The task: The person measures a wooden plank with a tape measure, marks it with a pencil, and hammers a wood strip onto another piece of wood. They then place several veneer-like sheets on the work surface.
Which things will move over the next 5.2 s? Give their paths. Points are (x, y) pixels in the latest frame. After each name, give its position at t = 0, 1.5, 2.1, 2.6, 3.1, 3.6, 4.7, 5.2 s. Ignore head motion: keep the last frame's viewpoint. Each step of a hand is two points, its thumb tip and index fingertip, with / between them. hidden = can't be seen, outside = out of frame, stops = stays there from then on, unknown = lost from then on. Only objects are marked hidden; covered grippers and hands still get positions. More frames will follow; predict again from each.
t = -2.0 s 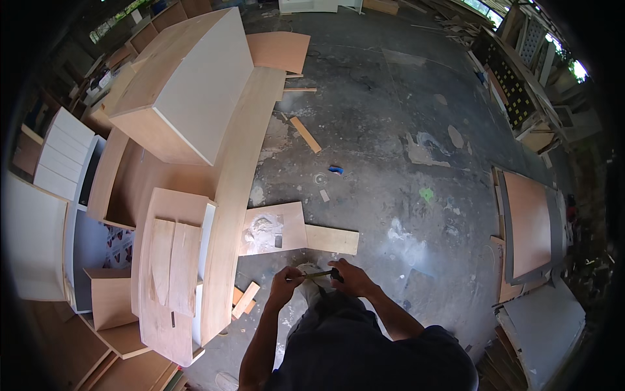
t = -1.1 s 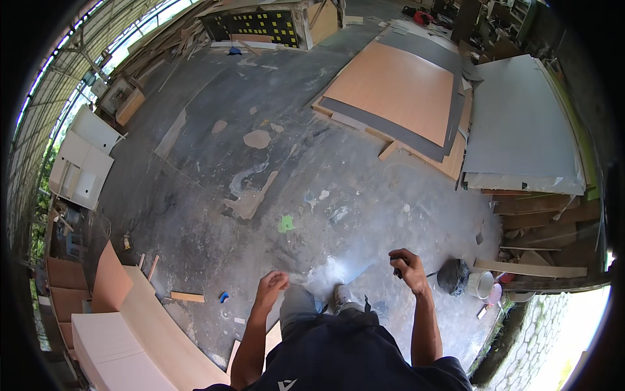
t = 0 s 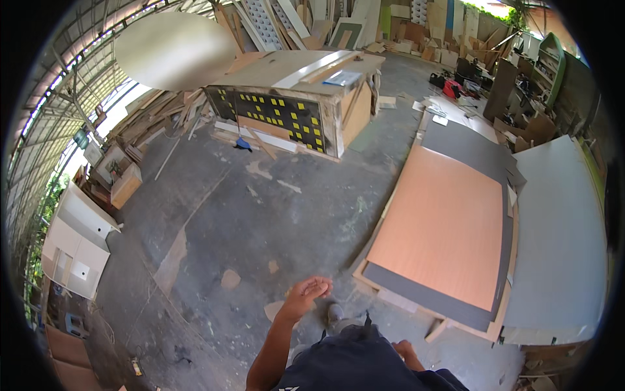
black and yellow tape measure: hidden (423, 140) hidden hidden (412, 69) (376, 64) (341, 65) (314, 50)
long white board with saw cuts: (311, 68) (311, 68) (311, 68) (311, 68) (311, 68) (311, 68) (328, 73) (311, 63)
left hand: (324, 286)/(329, 283) (380, 79)/(381, 81) (397, 53)/(398, 54) (396, 52)/(397, 54) (379, 50)/(379, 51) (354, 53)/(354, 54) (358, 68)/(357, 70) (332, 53)/(331, 55)
right hand: (390, 344)/(396, 349) (421, 137)/(424, 143) (434, 147)/(435, 151) (438, 100)/(441, 102) (410, 66)/(411, 68) (372, 63)/(373, 65) (343, 65)/(343, 66) (317, 49)/(317, 52)

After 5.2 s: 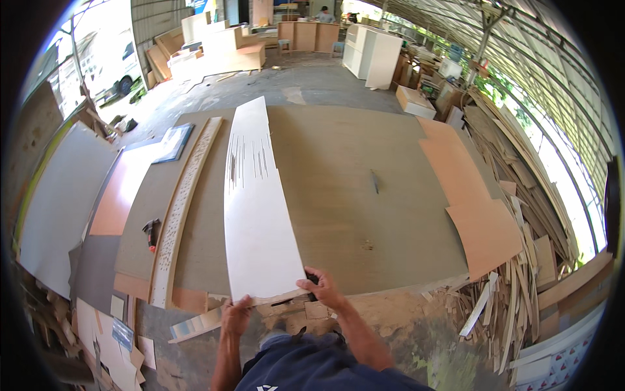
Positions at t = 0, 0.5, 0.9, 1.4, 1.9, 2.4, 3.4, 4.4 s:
black and yellow tape measure: (311, 281) (433, 290) (448, 313) (367, 308) (229, 321) (220, 313) (237, 321) (301, 265)
long white board with saw cuts: (254, 186) (387, 186) (407, 190) stops
T-shaped wooden guide plank with nail holes: (182, 200) (182, 200) (182, 200) (182, 200) (181, 200) (173, 200) (222, 203) (232, 214)
claw hammer with red and black handle: (151, 234) (151, 234) (151, 234) (151, 234) (151, 234) (151, 234) (152, 238) (237, 236)
left hand: (245, 298)/(244, 289) (388, 278)/(387, 279) (389, 304)/(389, 305) (198, 304)/(195, 302) (190, 292)/(162, 274) (191, 286)/(173, 273) (164, 249)/(157, 247) (235, 257)/(231, 246)
right hand: (298, 280)/(294, 273) (437, 273)/(433, 267) (459, 296)/(452, 295) (360, 291)/(356, 296) (216, 309)/(221, 314) (211, 304)/(220, 310) (234, 310)/(249, 319) (250, 237)/(247, 248)

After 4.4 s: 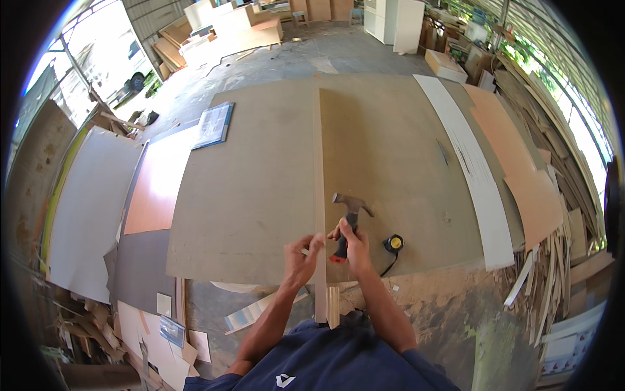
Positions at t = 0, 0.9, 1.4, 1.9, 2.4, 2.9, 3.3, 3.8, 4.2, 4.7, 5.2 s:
T-shaped wooden guide plank with nail holes: (319, 195) (319, 184) (311, 185) (306, 184) (303, 188) (300, 224) (298, 226) (298, 223) (296, 231) (297, 211) (345, 185)
claw hammer with red and black handle: (349, 223) (341, 246) (348, 239) (343, 239) (329, 251) (355, 212) (334, 203) (321, 206) (352, 192) (370, 225) (395, 235)
left hand: (323, 243)/(314, 230) (323, 276)/(321, 258) (318, 276)/(316, 257) (311, 278)/(313, 262) (298, 286)/(294, 268) (270, 364)/(270, 344) (268, 373)/(265, 355) (262, 371)/(261, 353) (257, 380)/(256, 364) (262, 338)/(261, 314) (331, 299)/(322, 275)
right hand: (344, 220)/(338, 232) (342, 239)/(345, 244) (345, 235)/(345, 243) (336, 238)/(335, 247) (330, 241)/(327, 252) (359, 203)/(351, 209) (339, 197)/(333, 203) (323, 200)/(321, 207) (355, 185)/(351, 189) (369, 236)/(380, 221) (380, 250)/(388, 231)

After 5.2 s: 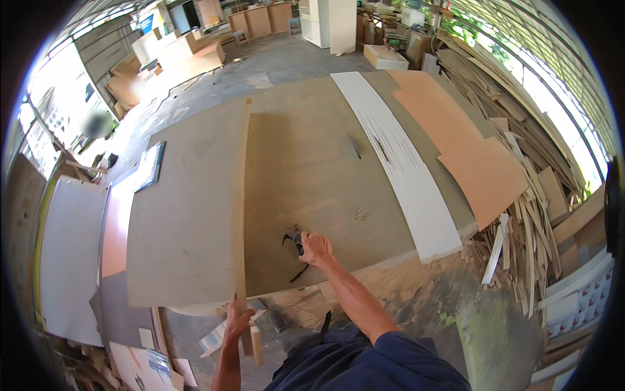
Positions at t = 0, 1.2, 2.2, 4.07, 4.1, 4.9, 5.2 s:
black and yellow tape measure: (312, 251) (436, 208) (425, 197) (394, 151) (393, 151) stops
T-shaped wooden guide plank with nail holes: (240, 205) (319, 178) (309, 180) (306, 179) stops
claw hammer with red and black handle: (299, 244) (448, 195) (400, 222) stops
left hand: (254, 313)/(244, 290) (358, 267)/(343, 247) (340, 255)/(307, 243) (318, 174)/(317, 166) (318, 175)/(316, 167) (343, 253)/(310, 240) (343, 254)/(311, 240)
right hand: (300, 259)/(305, 239) (437, 193)/(443, 204) (393, 233)/(396, 224) (390, 157)/(387, 151) stops

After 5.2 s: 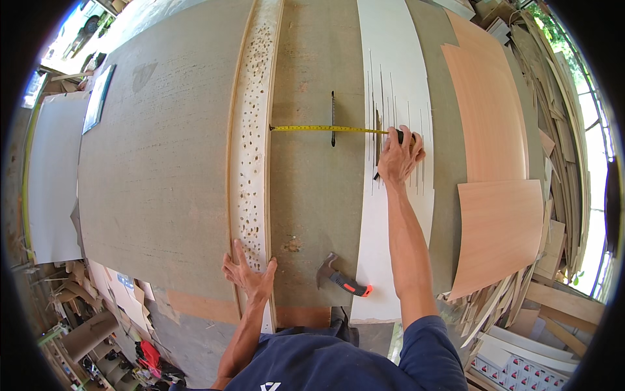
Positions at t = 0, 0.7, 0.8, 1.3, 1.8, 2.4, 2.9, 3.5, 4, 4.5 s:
left hand: (272, 263)/(235, 241) (273, 264)/(236, 240) (273, 264)/(236, 240) (272, 262)/(238, 240) (273, 263)/(238, 240) (272, 263)/(237, 240) (272, 264)/(236, 239) (273, 264)/(238, 239) (273, 261)/(238, 237) (261, 257)/(224, 233)
right hand: (391, 141)/(390, 132) (390, 141)/(389, 132) (390, 141)/(389, 133) (390, 141)/(389, 133) (390, 141)/(389, 132) (390, 141)/(389, 133) (389, 142)/(388, 133) (389, 141)/(389, 133) (389, 140)/(389, 131) (380, 148)/(381, 137)

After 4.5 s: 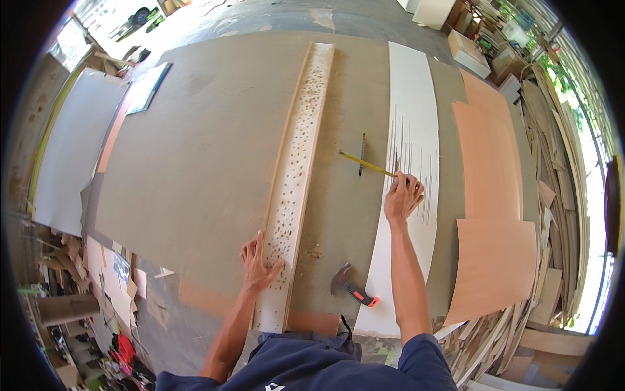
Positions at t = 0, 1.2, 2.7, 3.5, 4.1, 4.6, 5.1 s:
black and yellow tape measure: (407, 182) (224, 249) stops
T-shaped wooden guide plank with nail holes: (296, 171) (294, 192) (300, 184) stops
claw hammer with red and black handle: (353, 287) (353, 288) (292, 255) (306, 220) (304, 195) (295, 216) (286, 200)
left hand: (282, 263)/(254, 234) (283, 232)/(261, 210) (303, 199)/(277, 170) (283, 188)/(279, 176) stops
right hand: (396, 184)/(397, 175) (357, 292)/(370, 280) (296, 269)/(304, 268) (307, 231)/(317, 239) (303, 204)/(316, 212) (298, 227)/(310, 235) (292, 210)/(303, 216)

